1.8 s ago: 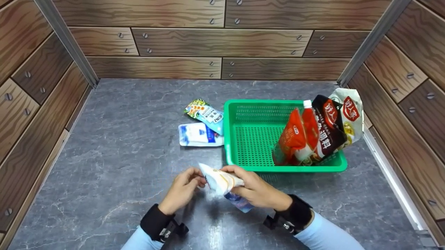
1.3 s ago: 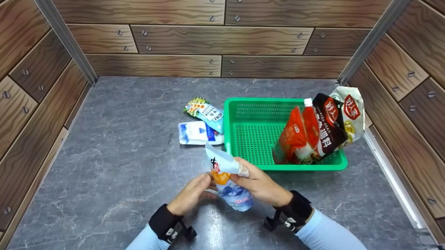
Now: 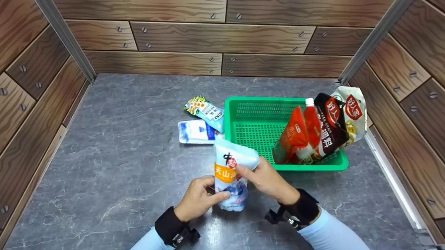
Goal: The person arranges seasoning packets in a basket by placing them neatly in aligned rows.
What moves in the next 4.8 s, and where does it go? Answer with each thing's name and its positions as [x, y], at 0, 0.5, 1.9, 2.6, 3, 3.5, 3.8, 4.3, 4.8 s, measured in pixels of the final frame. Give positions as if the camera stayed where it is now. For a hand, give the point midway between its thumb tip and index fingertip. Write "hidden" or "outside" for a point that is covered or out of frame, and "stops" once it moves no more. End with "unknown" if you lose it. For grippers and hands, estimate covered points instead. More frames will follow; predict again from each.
light blue salt pouch with orange band: [232, 176] [236, 177] [239, 178] [248, 165] [257, 158] [266, 138] [270, 129] [273, 135] [276, 139]
left hand: [235, 190] [236, 186] [238, 187] [225, 163] [231, 158] [235, 155] stops
right hand: [238, 164] [242, 158] [250, 169] [264, 155] [275, 149] [286, 133] [292, 127] [290, 131] [288, 128]

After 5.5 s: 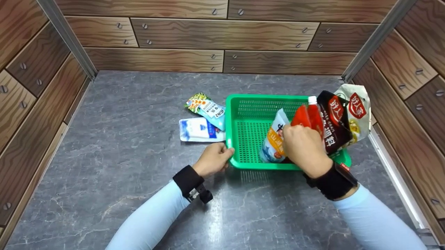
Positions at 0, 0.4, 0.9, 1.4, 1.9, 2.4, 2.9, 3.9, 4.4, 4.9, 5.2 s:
white salt pouch with blue band: [201, 130] [201, 130] [201, 130] [201, 130] [204, 130] [203, 130] [204, 130] [202, 139] [196, 145] [193, 152] [193, 154]
left hand: [237, 156] [238, 156] [237, 156] [220, 145] [206, 132] [204, 133] [206, 135] [198, 147] [196, 155] [196, 163] [198, 166]
right hand: [295, 141] [294, 144] [284, 142] [258, 160] [223, 192] [213, 171] [214, 164] [212, 167] [213, 168] [213, 161] [210, 162]

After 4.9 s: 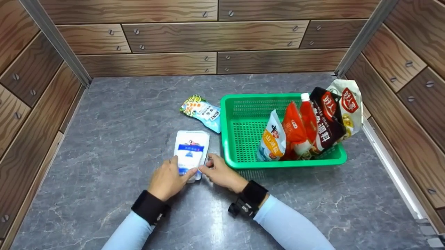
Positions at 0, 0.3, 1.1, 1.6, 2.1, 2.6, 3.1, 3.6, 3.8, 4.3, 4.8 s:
white salt pouch with blue band: [191, 154] [190, 156] [190, 156] [191, 158] [187, 156] [183, 155] [183, 156] [186, 157] [191, 161] [202, 171] [209, 177]
left hand: [194, 165] [196, 168] [195, 168] [194, 167] [184, 159] [192, 160] [194, 162] [197, 164] [200, 168] [209, 174] [216, 179]
right hand: [210, 163] [207, 163] [207, 170] [207, 169] [208, 169] [209, 174] [209, 170] [212, 159] [215, 150] [217, 152] [221, 166]

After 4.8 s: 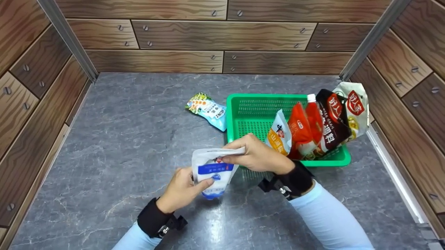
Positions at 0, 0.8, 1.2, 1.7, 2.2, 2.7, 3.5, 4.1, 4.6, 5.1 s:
white salt pouch with blue band: [215, 173] [234, 171] [247, 163] [254, 142] [262, 120] [268, 125] [262, 130] [260, 138] stops
left hand: [221, 176] [214, 155] [231, 155] [238, 159] stops
right hand: [227, 162] [246, 162] [260, 152] [267, 134] [273, 111] [279, 110] [273, 113] [275, 139] [271, 142] [263, 132]

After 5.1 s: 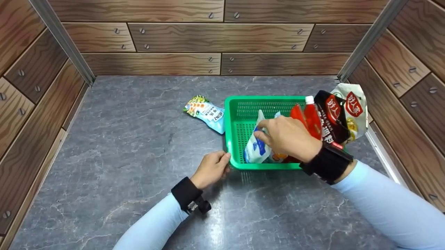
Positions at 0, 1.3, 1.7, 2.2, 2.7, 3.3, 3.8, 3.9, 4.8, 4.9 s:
light blue Heinz spouted pouch: [206, 112] [210, 113] [211, 114] [208, 114] [202, 117] [190, 128] [191, 142] [191, 145] [198, 172] [197, 173]
left hand: [236, 162] [221, 115] [226, 121] [226, 124] [221, 126] [210, 133] [204, 149] [203, 152] [193, 171] [193, 175]
right hand: [261, 135] [210, 168] [211, 166] [210, 167] [210, 165] [212, 158] [215, 161] [216, 161] [218, 169] [217, 171]

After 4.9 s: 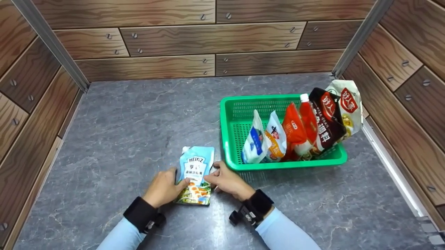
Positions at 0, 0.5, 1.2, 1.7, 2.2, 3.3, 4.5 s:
light blue Heinz spouted pouch: [195, 176] [198, 186] [196, 180] [197, 183] [200, 191] [212, 195] [244, 179]
left hand: [192, 177] [196, 189] [194, 185] [199, 184] [206, 193] [216, 197] [235, 167]
right hand: [216, 172] [210, 182] [209, 178] [210, 179] [214, 185] [223, 190] [262, 170]

